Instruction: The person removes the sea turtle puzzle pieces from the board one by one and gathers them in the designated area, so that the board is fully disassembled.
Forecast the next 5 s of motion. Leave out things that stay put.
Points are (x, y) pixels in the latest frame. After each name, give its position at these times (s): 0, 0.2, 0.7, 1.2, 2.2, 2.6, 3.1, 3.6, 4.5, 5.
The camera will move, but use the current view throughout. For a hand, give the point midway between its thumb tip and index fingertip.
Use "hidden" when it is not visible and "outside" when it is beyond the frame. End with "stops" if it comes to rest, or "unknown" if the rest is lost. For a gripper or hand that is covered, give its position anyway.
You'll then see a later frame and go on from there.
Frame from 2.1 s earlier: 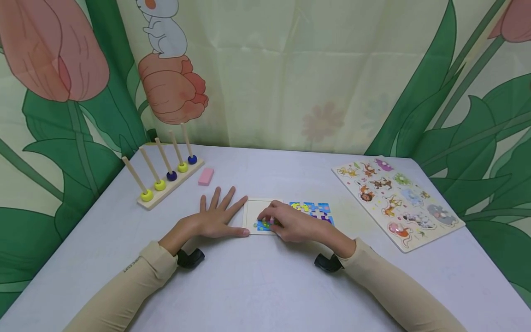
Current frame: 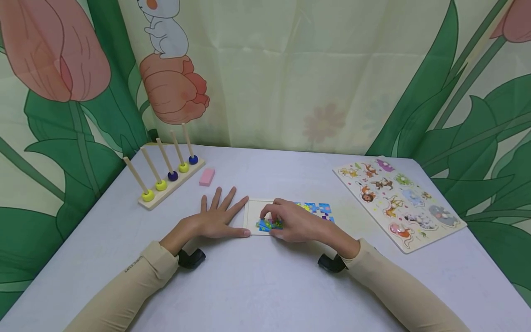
blue and green jigsaw edge piece: (265, 226) (268, 225) (281, 227) (300, 230) (316, 236) (316, 236) (316, 236) hidden hidden hidden
right hand: (269, 228) (271, 228) (285, 229) (304, 232) (321, 238) (319, 237) (319, 237) (309, 231) (279, 228) (280, 228)

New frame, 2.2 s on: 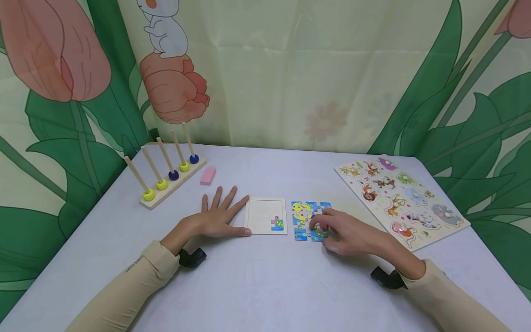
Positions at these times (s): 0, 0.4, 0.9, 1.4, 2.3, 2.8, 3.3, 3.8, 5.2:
blue, green and pink jigsaw corner piece: (277, 224) (277, 224) (277, 224) (277, 224) (277, 224) (276, 224) (276, 224) (277, 223) (296, 226)
right hand: (322, 237) (320, 237) (320, 237) (309, 230) (280, 227) (280, 228) (281, 228) (281, 227) (301, 228)

